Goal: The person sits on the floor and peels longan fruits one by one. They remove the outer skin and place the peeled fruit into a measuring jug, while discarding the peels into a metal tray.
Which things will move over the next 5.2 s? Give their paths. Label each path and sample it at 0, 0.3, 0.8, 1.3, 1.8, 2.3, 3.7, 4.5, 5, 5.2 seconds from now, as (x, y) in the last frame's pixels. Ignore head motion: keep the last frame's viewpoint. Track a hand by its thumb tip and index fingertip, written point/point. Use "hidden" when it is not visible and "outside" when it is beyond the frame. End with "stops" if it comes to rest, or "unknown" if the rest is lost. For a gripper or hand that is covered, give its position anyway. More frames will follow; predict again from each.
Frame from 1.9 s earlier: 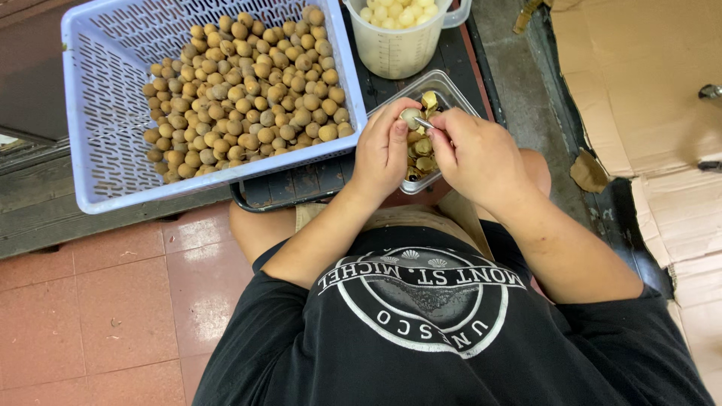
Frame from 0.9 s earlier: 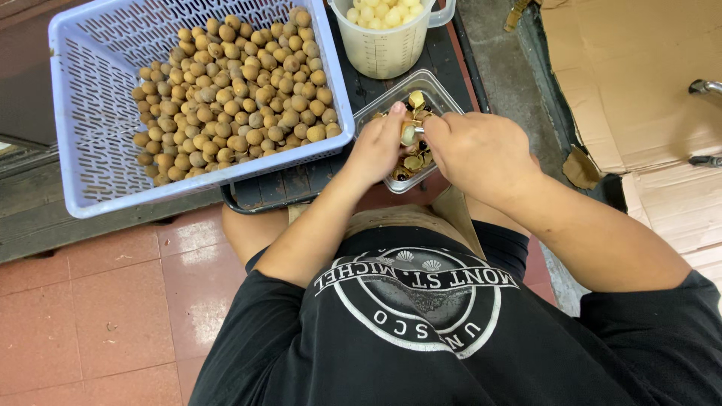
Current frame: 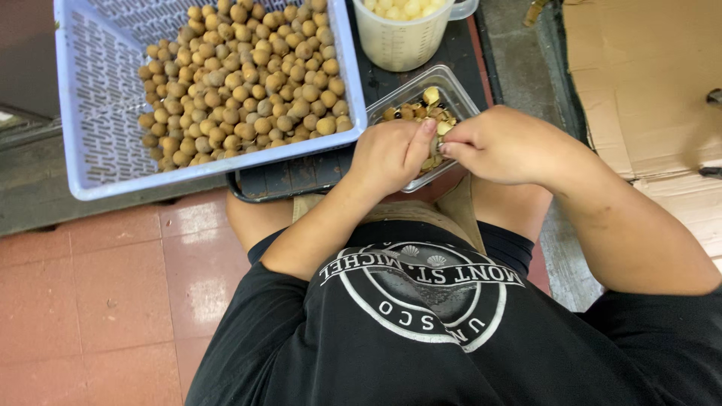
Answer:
small metal pitting knife: (443, 147) (423, 145) (435, 124) (468, 105) (457, 109) (460, 92) hidden hidden hidden hidden
longan fruit: (435, 144) (411, 142) (416, 125) (416, 119) (421, 124) (424, 114) (439, 124) hidden hidden hidden
left hand: (428, 128)/(417, 151) (400, 114)/(416, 147) (405, 101)/(409, 142) (415, 134)/(418, 104) (411, 133)/(417, 111) (407, 119)/(407, 97) (413, 124)/(431, 115) (305, 146)/(326, 116) unknown
right hand: (445, 151)/(452, 156) (430, 146)/(428, 167) (437, 128)/(435, 148) (456, 116)/(453, 103) (430, 118)/(429, 114) (439, 108)/(436, 109) (454, 130)/(446, 110) (467, 66)/(463, 33) (498, 101)/(500, 65) (470, 111)/(470, 71)

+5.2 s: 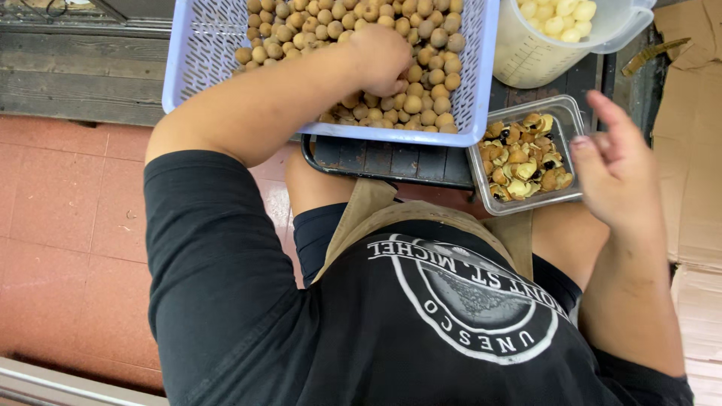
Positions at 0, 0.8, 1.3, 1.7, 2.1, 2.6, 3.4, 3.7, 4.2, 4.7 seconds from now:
small metal pitting knife: hidden (521, 154) hidden hidden hidden (565, 108) (547, 144) (548, 145) (551, 142) (540, 150)
longan fruit: hidden (452, 53) (528, 125) (517, 143) (517, 141) (528, 171) (528, 132) (527, 130) (531, 130) (514, 141)
left hand: (397, 82)/(390, 71) (439, 61)/(456, 36) (515, 115)/(546, 109) (514, 122)/(529, 135) (517, 127)/(530, 131) (531, 149)/(523, 167) (513, 129)/(530, 115) (516, 133)/(528, 115) (522, 132)/(531, 118) (526, 104)/(519, 138)
right hand: (576, 144)/(592, 103) (525, 169)/(518, 143) (571, 160)/(562, 119) (559, 171)/(545, 131) (555, 163)/(540, 133) (566, 131)/(560, 110) (554, 163)/(550, 147) (552, 160)/(550, 145) (552, 156)/(555, 144) (543, 161)/(554, 156)

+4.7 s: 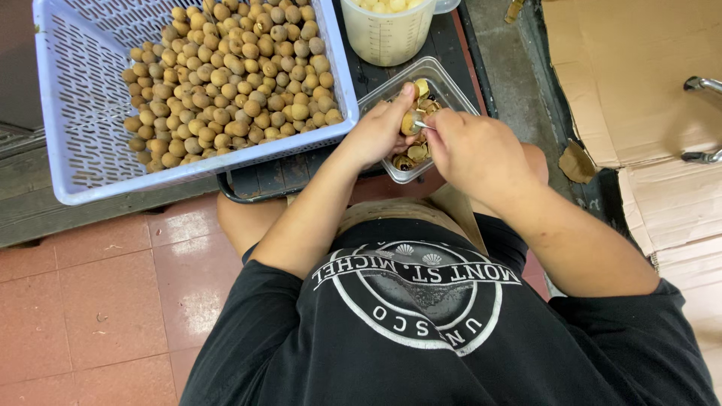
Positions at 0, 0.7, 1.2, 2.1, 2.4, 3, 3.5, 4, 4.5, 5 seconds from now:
small metal pitting knife: (423, 125) (433, 113) (429, 114) (424, 123) (425, 123) (427, 129) (448, 122) (446, 121) stops
longan fruit: (411, 122) (422, 111) (420, 115) (412, 122) (418, 122) (410, 127) (425, 135) (427, 125) (422, 121) (420, 108)
left hand: (405, 87)/(416, 118) (423, 113)/(429, 102) (415, 109)/(429, 102) (407, 86)/(419, 123) (413, 108)/(413, 126) (399, 100)/(420, 144) (416, 128)/(427, 135) (419, 134)/(429, 103) (411, 126)/(421, 103) (407, 118)/(409, 95)
right hand: (429, 134)/(437, 127) (443, 124)/(453, 123) (439, 125)/(452, 126) (436, 138)/(441, 134) (435, 133)/(438, 126) (433, 128)/(428, 146) (452, 120)/(444, 137) (449, 138)/(430, 114) (449, 133)/(431, 110) (444, 131)/(440, 99)

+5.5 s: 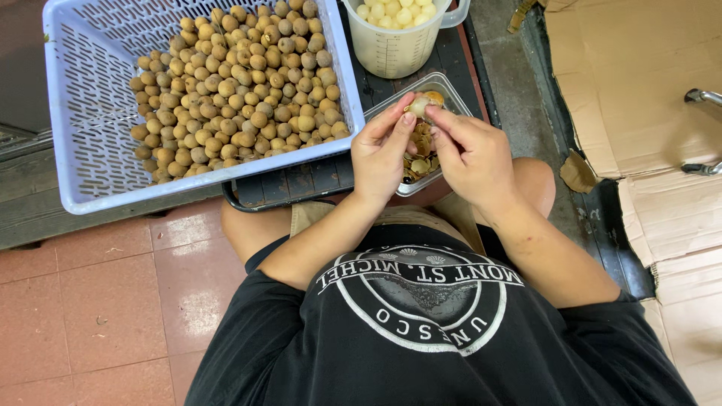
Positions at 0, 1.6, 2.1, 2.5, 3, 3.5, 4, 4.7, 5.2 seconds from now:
small metal pitting knife: hidden (447, 64) (497, 67) (469, 111) (467, 121) (423, 136) (442, 125) (431, 130) (432, 128)
longan fruit: hidden hidden hidden hidden hidden (342, 87) (399, 110) (407, 116) (411, 115)
left hand: (409, 119)/(411, 96) (371, 33)/(364, 18) (291, 78)/(297, 61) (316, 144)/(317, 120) (296, 110)/(297, 91) (331, 99)/(342, 74) (383, 105)/(406, 82) (397, 117)/(410, 97) (410, 122)/(413, 105)
right hand: (438, 133)/(432, 108) outside/(448, 10) (505, 38)/(478, 42) (471, 88)/(446, 93) (470, 101)/(443, 103) (428, 137)/(411, 120) (441, 133)/(421, 94) (435, 137)/(410, 105) (435, 123)/(416, 99)

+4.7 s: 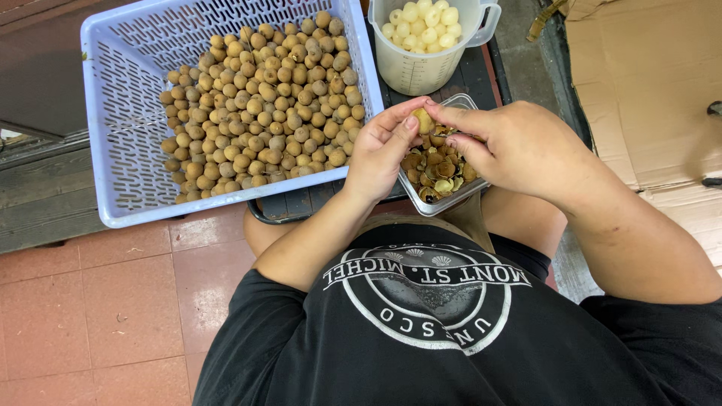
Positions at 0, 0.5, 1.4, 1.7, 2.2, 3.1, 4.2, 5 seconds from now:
small metal pitting knife: (447, 134) (447, 132) (447, 130) (445, 131) (444, 145) (439, 147) (409, 145) (411, 146)
longan fruit: (422, 121) (426, 120) (432, 122) (433, 129) (422, 144) (424, 151) (382, 144) (401, 149)
left hand: (413, 122)/(425, 102) (425, 127)/(429, 110) (427, 136)/(429, 106) (427, 136)/(432, 112) (418, 111)/(431, 142) (426, 132)/(413, 155) (378, 112)/(393, 158) (398, 129)/(402, 143)
right hand: (451, 142)/(426, 110) (450, 128)/(432, 105) (458, 142)/(454, 136) (451, 140)/(448, 134) (451, 159)/(461, 152) (454, 170)/(455, 157) (412, 152)/(412, 169) (411, 159)/(410, 175)

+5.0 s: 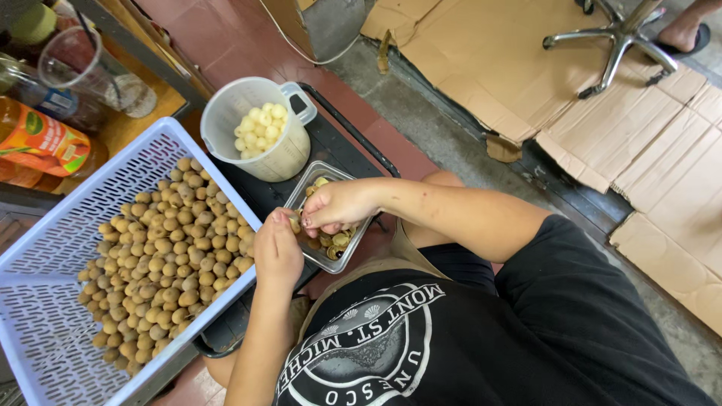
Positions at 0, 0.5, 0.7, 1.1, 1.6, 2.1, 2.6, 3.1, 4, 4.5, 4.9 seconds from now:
small metal pitting knife: (302, 215) (305, 219) (306, 220) (309, 223) (318, 232) (316, 234) (313, 235) (325, 214) (335, 233) (352, 199) (350, 197)
longan fruit: (294, 223) (300, 220) hidden hidden hidden (304, 245) (288, 235) (283, 223) (316, 240) (325, 229) (302, 221)
left hand: (279, 212)/(295, 216) (297, 217)/(288, 222) (277, 207)/(283, 230) (298, 224)/(299, 226) (310, 228)/(313, 242) (289, 229)/(297, 252) (277, 219)/(288, 241) (286, 231)/(278, 211) (315, 252)/(311, 236) (312, 245)/(308, 233) (295, 239)/(288, 226)
right hand: (308, 226)/(316, 237) (309, 224)/(318, 226) (310, 226)/(314, 221) (313, 231)/(322, 225) (334, 240)/(323, 227) (323, 243)/(335, 259) (319, 233)/(327, 252) (330, 224)/(318, 220) (328, 234)/(324, 224) (343, 209)/(339, 207) (345, 211)/(342, 208)

